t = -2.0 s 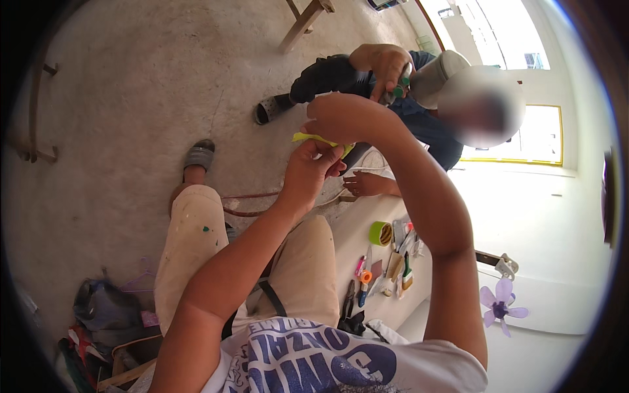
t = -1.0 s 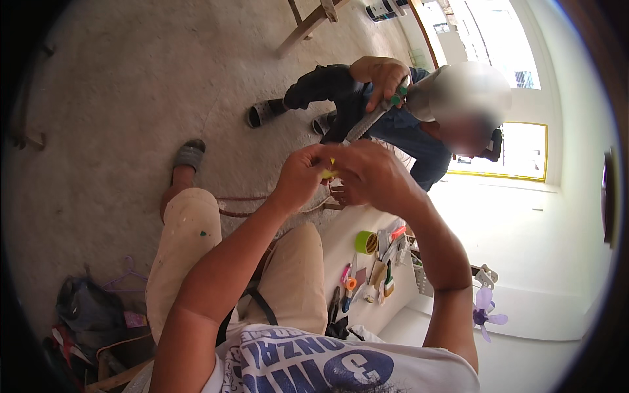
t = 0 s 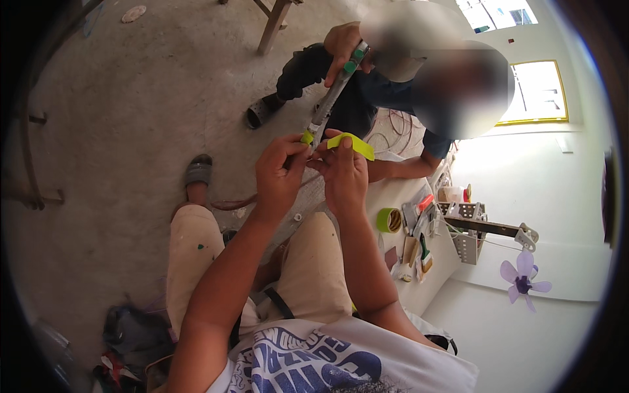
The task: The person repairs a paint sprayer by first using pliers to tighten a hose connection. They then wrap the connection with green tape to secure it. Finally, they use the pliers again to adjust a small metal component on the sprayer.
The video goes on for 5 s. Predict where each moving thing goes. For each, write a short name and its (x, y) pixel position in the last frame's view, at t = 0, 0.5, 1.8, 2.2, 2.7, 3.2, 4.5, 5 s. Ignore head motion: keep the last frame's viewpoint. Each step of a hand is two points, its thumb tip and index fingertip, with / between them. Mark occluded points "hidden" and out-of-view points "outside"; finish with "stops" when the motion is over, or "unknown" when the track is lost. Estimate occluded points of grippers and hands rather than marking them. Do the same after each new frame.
silver paint spray gun: (352, 65) (345, 67) (350, 73) (350, 73) (335, 99) (331, 101) (329, 69) (352, 84)
red air hose: (232, 205) (238, 208) (372, 204) (372, 204) (348, 187) (344, 180) (322, 181) (236, 208)
green tape strip: (352, 144) (347, 153) (314, 221) (318, 156) (324, 150) (320, 143) (299, 148) (308, 150)
left hand: (304, 148)/(304, 141) (310, 143)/(300, 127) (300, 222)/(286, 234) (300, 147)/(295, 146) (300, 136)/(301, 137) (303, 135)/(300, 131) (290, 153)/(289, 146) (308, 152)/(309, 146)
right hand: (350, 137)/(329, 132) (343, 148)/(329, 144) (314, 216)/(295, 206) (328, 162)/(328, 157) (331, 150)/(328, 150) (329, 139)/(322, 142) (292, 137)/(285, 141) (312, 123)/(303, 120)

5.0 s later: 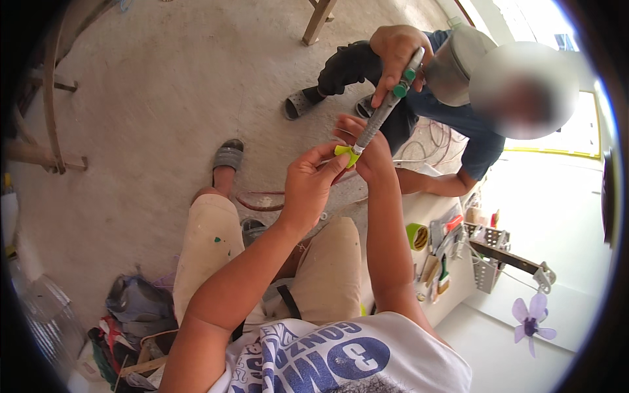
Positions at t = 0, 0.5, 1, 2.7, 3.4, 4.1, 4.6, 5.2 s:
silver paint spray gun: (401, 88) (405, 79) (400, 75) (399, 89) (399, 89) (399, 89) (399, 89) (387, 81)
red air hose: (258, 207) (256, 208) (245, 215) (325, 191) (325, 191) (325, 191) (325, 191) (318, 187)
green tape strip: hidden hidden hidden (407, 326) (346, 238) (317, 144) (313, 136) (309, 134)
left hand: (345, 156)/(347, 149) (348, 166)/(349, 153) (339, 161)/(341, 143) (349, 191)/(336, 160) (299, 221)/(295, 211) (271, 118)/(269, 111) (269, 110)/(267, 104) (278, 108)/(274, 102)
right hand: (353, 124)/(344, 119) (361, 154)/(363, 150) (358, 148)/(357, 146) (384, 311)/(386, 308) (371, 224)/(370, 214) (355, 158)/(350, 156) (354, 149)/(347, 150) (354, 141)/(346, 136)

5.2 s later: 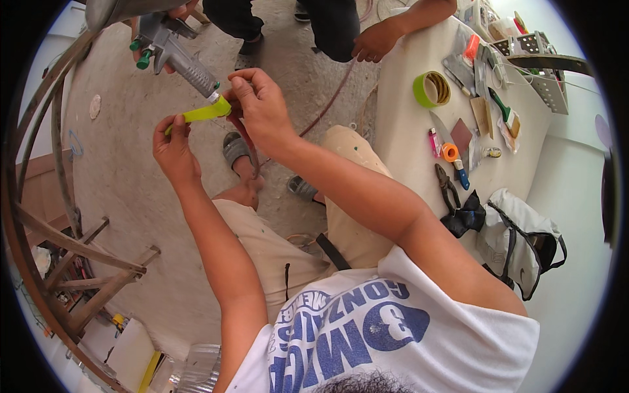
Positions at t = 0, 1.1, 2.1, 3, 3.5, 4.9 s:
silver paint spray gun: (161, 41) (149, 49) (125, 78) (140, 67) (138, 62) (155, 49)
red air hose: (248, 141) (223, 127) (235, 148) (239, 140) hidden hidden
green tape strip: (204, 113) (204, 106) (205, 107) (210, 101) (241, 79) (219, 119)
left hand: (179, 118)/(175, 117) (197, 93)/(194, 86) (165, 121)/(174, 108) (191, 111)/(190, 110) (190, 104)/(190, 104) (209, 130)/(206, 118)
right hand: (232, 81)/(229, 82) (210, 125)/(209, 112) (214, 72)/(207, 73) (221, 76)/(226, 69) (237, 96)/(240, 62) (222, 131)/(224, 121)

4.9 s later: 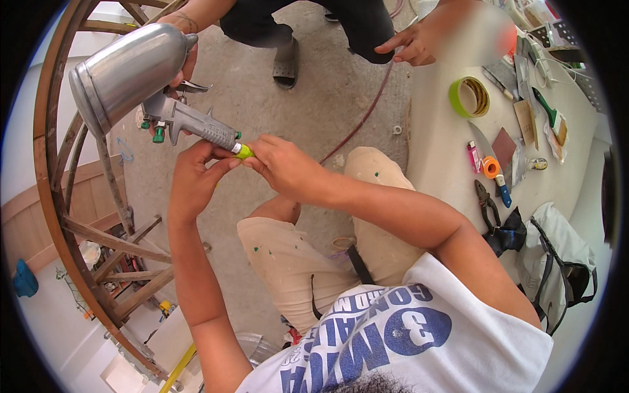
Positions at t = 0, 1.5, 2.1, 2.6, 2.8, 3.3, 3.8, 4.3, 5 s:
silver paint spray gun: (163, 106) (190, 74) (182, 88) (185, 88) (182, 81) (186, 85) (188, 84) (189, 100) (150, 117)
red air hose: hidden (266, 190) (258, 197) (258, 192) (256, 194) (251, 193) (258, 189) (247, 188) (270, 170)
green tape strip: (244, 151) (242, 160) (246, 146) (254, 137) (240, 150) (245, 145) (260, 136) (237, 157) (239, 142)
left hand: (235, 162)/(232, 150) (241, 170)/(239, 167) (234, 147)/(233, 141) (240, 135)/(240, 127) (230, 156)/(231, 148) (233, 147)/(234, 138) (246, 129)/(247, 118) (211, 148)/(219, 137) (217, 152)/(221, 144)
right hand: (247, 164)/(249, 153) (232, 128)/(233, 114) (219, 132)/(223, 119) (221, 131)/(225, 116) (221, 129)/(224, 115) (220, 135)/(225, 120) (226, 133)/(228, 117) (215, 146)/(221, 121) (242, 130)/(243, 139)

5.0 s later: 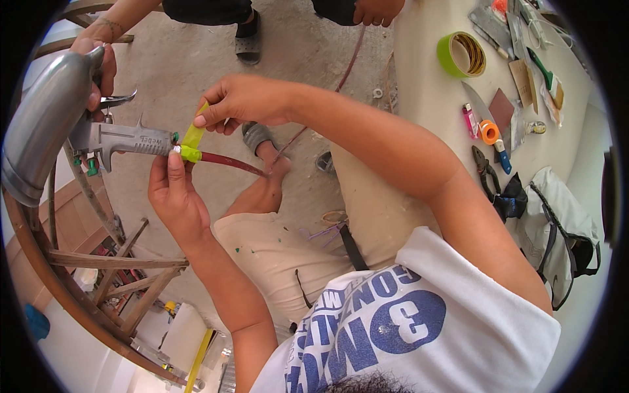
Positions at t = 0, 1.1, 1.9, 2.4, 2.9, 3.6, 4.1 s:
silver paint spray gun: (90, 136) (88, 127) (86, 135) (109, 120) (176, 55) outside outside
red air hose: (234, 163) (239, 149) (281, 168) (265, 183) (262, 151) (263, 111) (259, 174)
green tape strip: (193, 138) (194, 146) (193, 150) (211, 134) (244, 107) (266, 57) (249, 60)
left hand: (170, 155)/(174, 144) (178, 146)/(179, 137) (187, 160)/(182, 146) (197, 149)/(193, 137) (202, 139)/(205, 127) (191, 123)/(200, 111) (195, 156)/(186, 143)
right hand: (193, 124)/(199, 133) (199, 201)/(204, 196) (197, 164)/(210, 161) (198, 154)/(212, 143) (199, 118)/(202, 102) (162, 114)/(173, 95) (154, 112)/(167, 91)

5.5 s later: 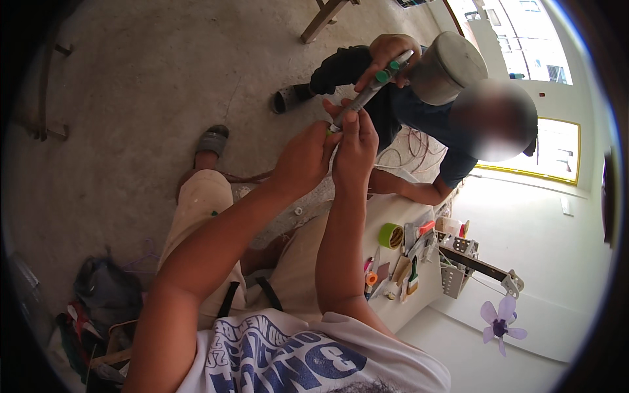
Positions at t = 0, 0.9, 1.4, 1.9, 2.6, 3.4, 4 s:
silver paint spray gun: (383, 77) (376, 70) (382, 80) (398, 87) (401, 105) stops
red air hose: (252, 179) (282, 183) (295, 170) (304, 172) (288, 165) stops
green tape strip: (330, 130) (315, 126) (324, 123) (331, 134) (342, 143) stops
left hand: (338, 137)/(330, 133) (321, 132)/(316, 131) (305, 96)/(310, 117) (309, 106)/(318, 129) (223, 110)/(223, 101) (162, 161)/(165, 165) (135, 144)/(151, 124)
right hand: (354, 111)/(344, 102) (341, 104)/(334, 99) (339, 94)/(328, 95) (304, 151)/(301, 152) (302, 160)/(296, 162) (353, 257)/(351, 251) (350, 306)/(353, 299)

